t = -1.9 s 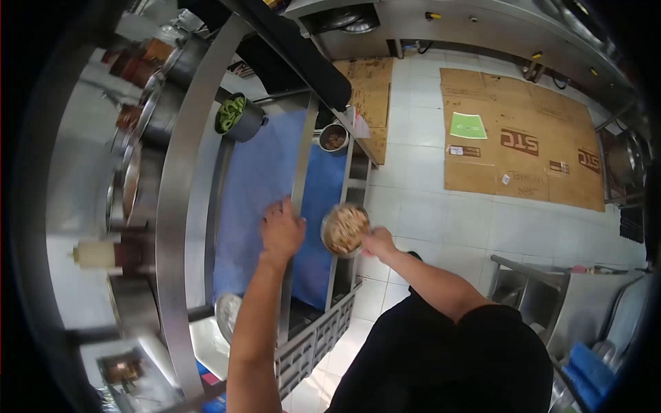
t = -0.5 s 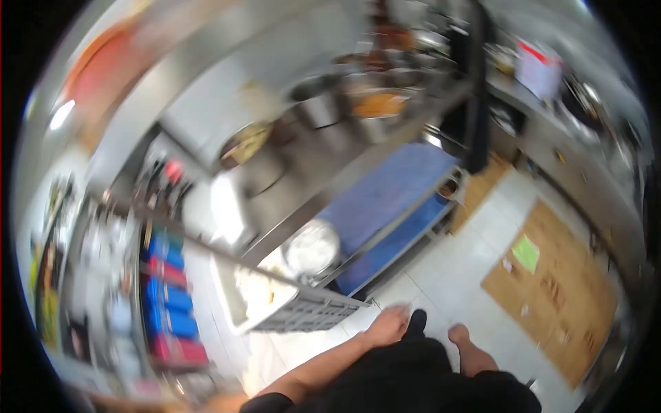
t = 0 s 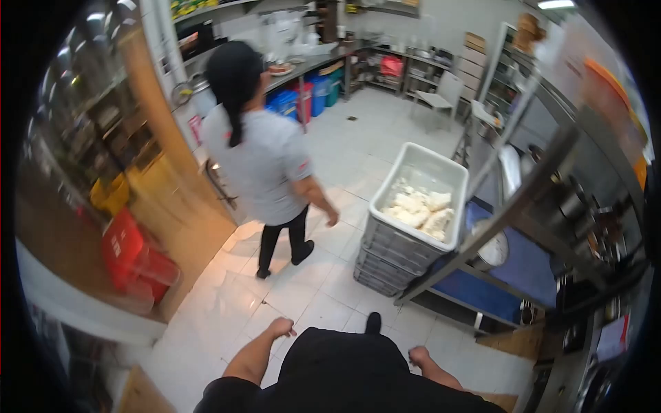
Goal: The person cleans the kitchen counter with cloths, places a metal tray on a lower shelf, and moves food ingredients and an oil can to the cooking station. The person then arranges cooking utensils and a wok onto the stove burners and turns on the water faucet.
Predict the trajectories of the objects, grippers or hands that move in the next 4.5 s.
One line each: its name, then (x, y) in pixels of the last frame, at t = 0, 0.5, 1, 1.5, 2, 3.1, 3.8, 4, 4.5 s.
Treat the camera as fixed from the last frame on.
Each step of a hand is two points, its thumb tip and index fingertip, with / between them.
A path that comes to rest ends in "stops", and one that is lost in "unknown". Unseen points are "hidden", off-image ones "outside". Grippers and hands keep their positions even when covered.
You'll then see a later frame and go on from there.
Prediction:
left hand: (293, 324)/(292, 331) (251, 363)/(254, 371) (198, 362)/(203, 365) (216, 402)/(226, 405) outside outside outside unknown
right hand: (409, 353)/(409, 357) (350, 314)/(355, 316) (226, 254)/(229, 254) (165, 330)/(168, 329) (136, 337)/(139, 337) (100, 354)/(101, 352) (90, 379)/(93, 377) (82, 385)/(84, 385) (91, 384)/(93, 383)

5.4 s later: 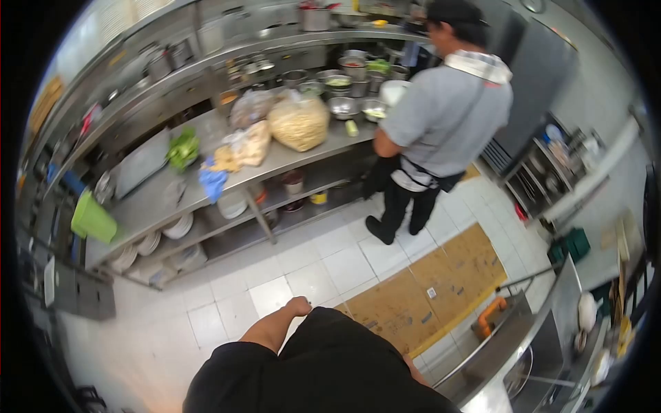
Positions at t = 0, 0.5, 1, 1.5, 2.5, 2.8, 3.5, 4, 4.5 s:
metal tray: (143, 163) (143, 163) (143, 163) (143, 163) (143, 163) (143, 170) (144, 152) (212, 199) (370, 285)
blue and yellow cloths: (218, 172) (218, 172) (218, 172) (215, 168) (157, 183) (163, 187) (161, 181) hidden hidden
gray cloth: (175, 192) (175, 192) (175, 192) (175, 192) (125, 211) (125, 213) (125, 213) hidden hidden
left hand: (309, 308)/(305, 308) (253, 343)/(250, 346) (230, 318)/(228, 323) (184, 200)/(179, 193) (128, 206)/(123, 203) (131, 179)/(134, 184) (131, 160)/(133, 158) (167, 236)/(178, 223) (336, 275)/(341, 278)
right hand: (393, 356)/(393, 357) (361, 320)/(365, 322) (294, 245)/(295, 245) (206, 191)/(203, 183) (142, 195)/(141, 184) (153, 200)/(150, 189) (180, 206)/(180, 200) (240, 242)/(240, 238) (356, 355)/(360, 341)

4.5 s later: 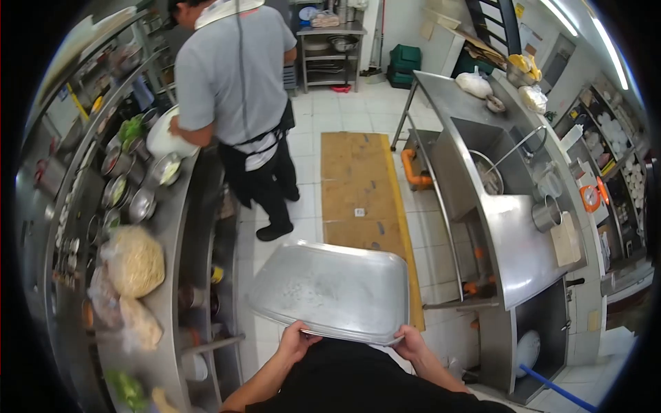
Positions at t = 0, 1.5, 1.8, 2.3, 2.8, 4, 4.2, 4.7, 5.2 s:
metal tray: (330, 290) (344, 95) (334, 82) (335, 62) (329, 60) (326, 70) (325, 70) stops
left hand: (306, 325)/(312, 321) (345, 92)/(345, 93) (338, 77)/(334, 79) (338, 55)/(334, 57) (334, 54)/(329, 57) (327, 69)/(325, 70) stops
right hand: (398, 334)/(384, 324) (397, 85)/(396, 90) (394, 81)/(396, 85) (381, 61)/(382, 65) (355, 48)/(353, 48) (345, 48)/(344, 47) (342, 35)/(341, 32) (339, 28)/(340, 26) (339, 27)/(341, 27)

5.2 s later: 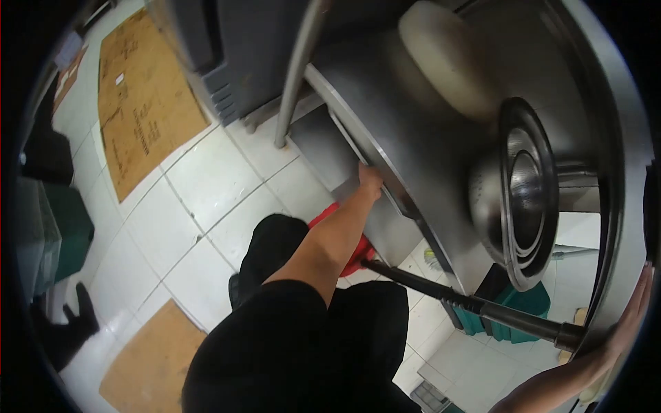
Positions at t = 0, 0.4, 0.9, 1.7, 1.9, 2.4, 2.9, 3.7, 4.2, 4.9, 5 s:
left hand: (385, 167)/(379, 157) (395, 143)/(392, 140) (405, 124)/(406, 127) (197, 330)/(184, 312) outside/(149, 403) outside unknown

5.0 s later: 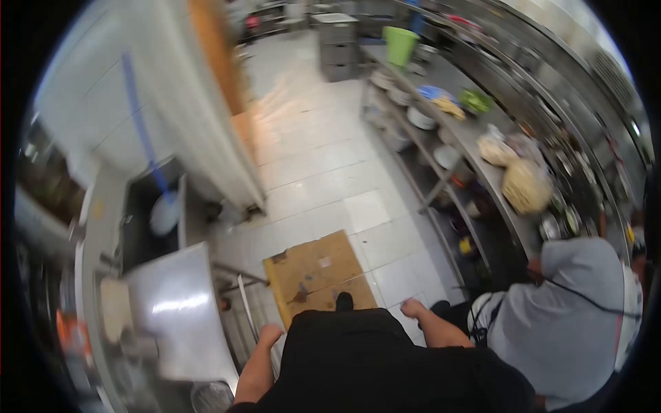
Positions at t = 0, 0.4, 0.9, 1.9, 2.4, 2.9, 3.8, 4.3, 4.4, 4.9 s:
blue and yellow cloths: (441, 100) (441, 100) (441, 100) (441, 96) (454, 115) (455, 115) (458, 116) (440, 99) (437, 93) (440, 91)
green plastic pitcher: (400, 45) (400, 45) (400, 45) (400, 45) (402, 45) (431, 56) (485, 85) stops
left hand: (283, 333)/(278, 332) (293, 304)/(291, 308) (297, 181)/(295, 184) (382, 43)/(378, 42) (395, 29)/(397, 32) unknown
right hand: (402, 308)/(404, 311) (391, 269)/(392, 270) (420, 199)/(420, 202) (431, 84)/(442, 84) (445, 99)/(453, 99) unknown

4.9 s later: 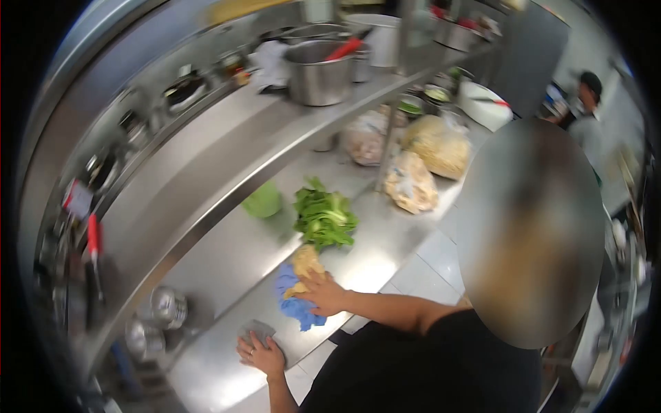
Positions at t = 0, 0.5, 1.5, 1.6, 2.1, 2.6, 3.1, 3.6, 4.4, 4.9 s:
plastic bag of yellow noodles: (438, 146) (439, 146) (442, 146) (438, 149) (453, 158) (474, 174) (473, 296) outside outside outside
left hand: (270, 340)/(252, 334) (374, 301)/(358, 287) (463, 138)/(461, 124) (460, 137)/(456, 130) (480, 143)/(474, 146) (504, 169)/(497, 170) (494, 301)/(488, 300) outside outside outside
right hand: (312, 309)/(298, 294) (441, 287)/(436, 285) (512, 300)/(509, 305) (519, 285)/(516, 290) (518, 283)/(515, 287) (537, 267)/(535, 271) (517, 289)/(514, 288) (485, 309)/(485, 307) outside (197, 412)/(198, 406)

